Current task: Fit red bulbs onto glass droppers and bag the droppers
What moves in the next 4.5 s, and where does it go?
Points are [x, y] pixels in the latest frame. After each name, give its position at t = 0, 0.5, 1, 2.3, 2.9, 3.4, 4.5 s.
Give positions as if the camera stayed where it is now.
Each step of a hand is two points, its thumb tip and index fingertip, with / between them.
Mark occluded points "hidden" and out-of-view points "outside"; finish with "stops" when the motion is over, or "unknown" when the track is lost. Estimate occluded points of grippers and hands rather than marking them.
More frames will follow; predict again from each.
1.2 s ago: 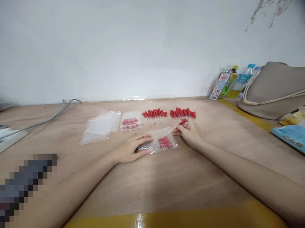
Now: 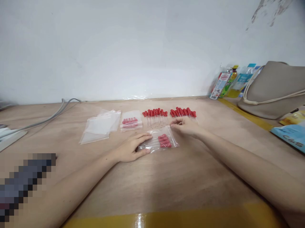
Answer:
clear zip bag with droppers: [158, 141] [159, 141] [159, 140] [157, 139] [158, 139] [161, 129] [131, 118]
glass dropper with red bulb: [166, 118] [167, 117] [182, 120] [160, 133] hidden hidden hidden
left hand: [149, 151]/[154, 137] [148, 152]/[154, 138] [148, 151]/[154, 137] [149, 151]/[154, 134] [149, 150]/[153, 134] [146, 141]/[147, 128] [130, 113]/[126, 106]
right hand: [171, 126]/[170, 127] [166, 119]/[167, 113] [182, 119]/[187, 110] [165, 134]/[166, 131] [169, 129]/[168, 131] [170, 124]/[167, 124] [166, 134]/[169, 136]

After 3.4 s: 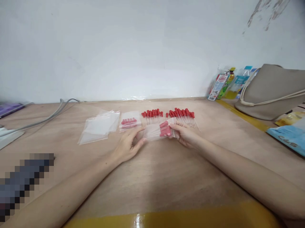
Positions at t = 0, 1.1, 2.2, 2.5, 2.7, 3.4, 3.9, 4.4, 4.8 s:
clear zip bag with droppers: [160, 130] [130, 118] stops
clear zip bag: [98, 125] [98, 125] [142, 120] [157, 138] [154, 140] [153, 143] [154, 143] [154, 140] [153, 139]
glass dropper with red bulb: [167, 118] [167, 118] [170, 115] [183, 128] [184, 128] [183, 128] [180, 128] [171, 130] [164, 136]
left hand: [145, 141]/[146, 129] [129, 113]/[125, 106] [134, 130]/[139, 122] [150, 148]/[148, 137] [142, 140]/[151, 130] [152, 158]/[164, 155] [154, 153]/[160, 138] [159, 150]/[158, 135] [159, 147]/[157, 132]
right hand: [169, 125]/[166, 125] [165, 135]/[168, 137] [170, 119]/[169, 104] [182, 124]/[185, 113] [183, 125]/[185, 116] [183, 126]/[184, 118] [180, 125]/[186, 120] [174, 128]/[178, 126] [167, 137]/[168, 137]

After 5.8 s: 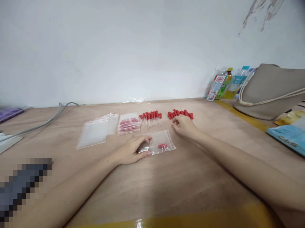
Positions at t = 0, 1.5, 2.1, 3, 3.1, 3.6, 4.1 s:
glass dropper with red bulb: [172, 119] [165, 117] [181, 127] [156, 142] [157, 142] stops
glass dropper with red bulb: hidden hidden hidden [170, 120] [170, 120] [174, 123] [177, 125]
left hand: [150, 153]/[150, 145] [149, 151]/[151, 145] [149, 151]/[153, 139] [150, 152]/[154, 137] [150, 151]/[154, 138] [149, 152]/[149, 147] [149, 152]/[153, 140]
right hand: [173, 124]/[173, 125] [162, 116]/[162, 117] [181, 125]/[187, 120] [166, 141]/[164, 143] [168, 139]/[167, 141] [168, 123]/[169, 113] [176, 121]/[181, 110]

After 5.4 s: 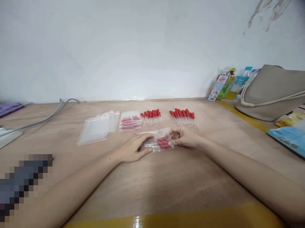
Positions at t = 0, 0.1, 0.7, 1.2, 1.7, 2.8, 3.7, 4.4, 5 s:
glass dropper with red bulb: hidden [160, 118] [161, 116] [181, 124] [165, 134] [157, 138] hidden hidden hidden
glass dropper with red bulb: hidden hidden hidden [167, 119] [167, 119] hidden [171, 128] [159, 134] hidden
left hand: [151, 150]/[155, 136] [151, 150]/[155, 137] [152, 151]/[156, 140] [152, 150]/[157, 139] [151, 150]/[155, 135] [151, 151]/[152, 142] [152, 150]/[156, 137] stops
right hand: [170, 145]/[168, 139] [170, 140]/[169, 137] [160, 118]/[160, 117] [177, 124]/[187, 111] [171, 130]/[173, 130] unknown

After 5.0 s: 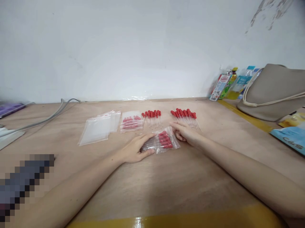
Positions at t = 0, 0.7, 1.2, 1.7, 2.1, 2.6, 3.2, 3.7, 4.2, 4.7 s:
clear zip bag: [161, 141] [177, 115] [168, 117] stops
clear zip bag: [97, 130] [97, 130] [97, 127] [100, 119] [153, 141] [154, 141] [158, 145] [155, 141] [157, 139] [158, 139]
glass dropper with red bulb: hidden hidden hidden hidden hidden [178, 123] [180, 129] [165, 136] [161, 140] [162, 141]
left hand: [154, 151]/[158, 134] [131, 124]/[130, 118] [109, 124]/[97, 123] [113, 118]/[108, 127] [156, 157]/[160, 143] [154, 155]/[161, 143] [157, 155]/[162, 142] [156, 150]/[157, 135] [154, 148]/[157, 135] [153, 150]/[157, 141]
right hand: [170, 125]/[171, 129] [184, 109]/[185, 110] [169, 124]/[171, 122] [181, 117]/[183, 119] [177, 114]/[180, 118] [175, 120]/[180, 111] [176, 129]/[184, 117] [173, 134]/[173, 131] [170, 140]/[170, 137] [169, 136]/[171, 135]

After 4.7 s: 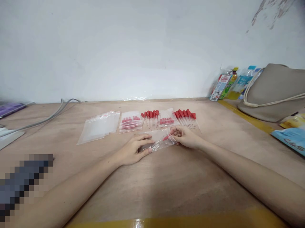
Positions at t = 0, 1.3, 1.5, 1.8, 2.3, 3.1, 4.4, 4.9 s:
glass dropper with red bulb: hidden [183, 111] [182, 110] [189, 103] [183, 127] [161, 142] stops
right hand: [168, 137]/[171, 136] [180, 110]/[181, 108] [179, 111]/[179, 111] [185, 104]/[187, 101] [188, 119]/[192, 121] [170, 138]/[173, 144] [173, 118]/[175, 116] [177, 120]/[177, 121]

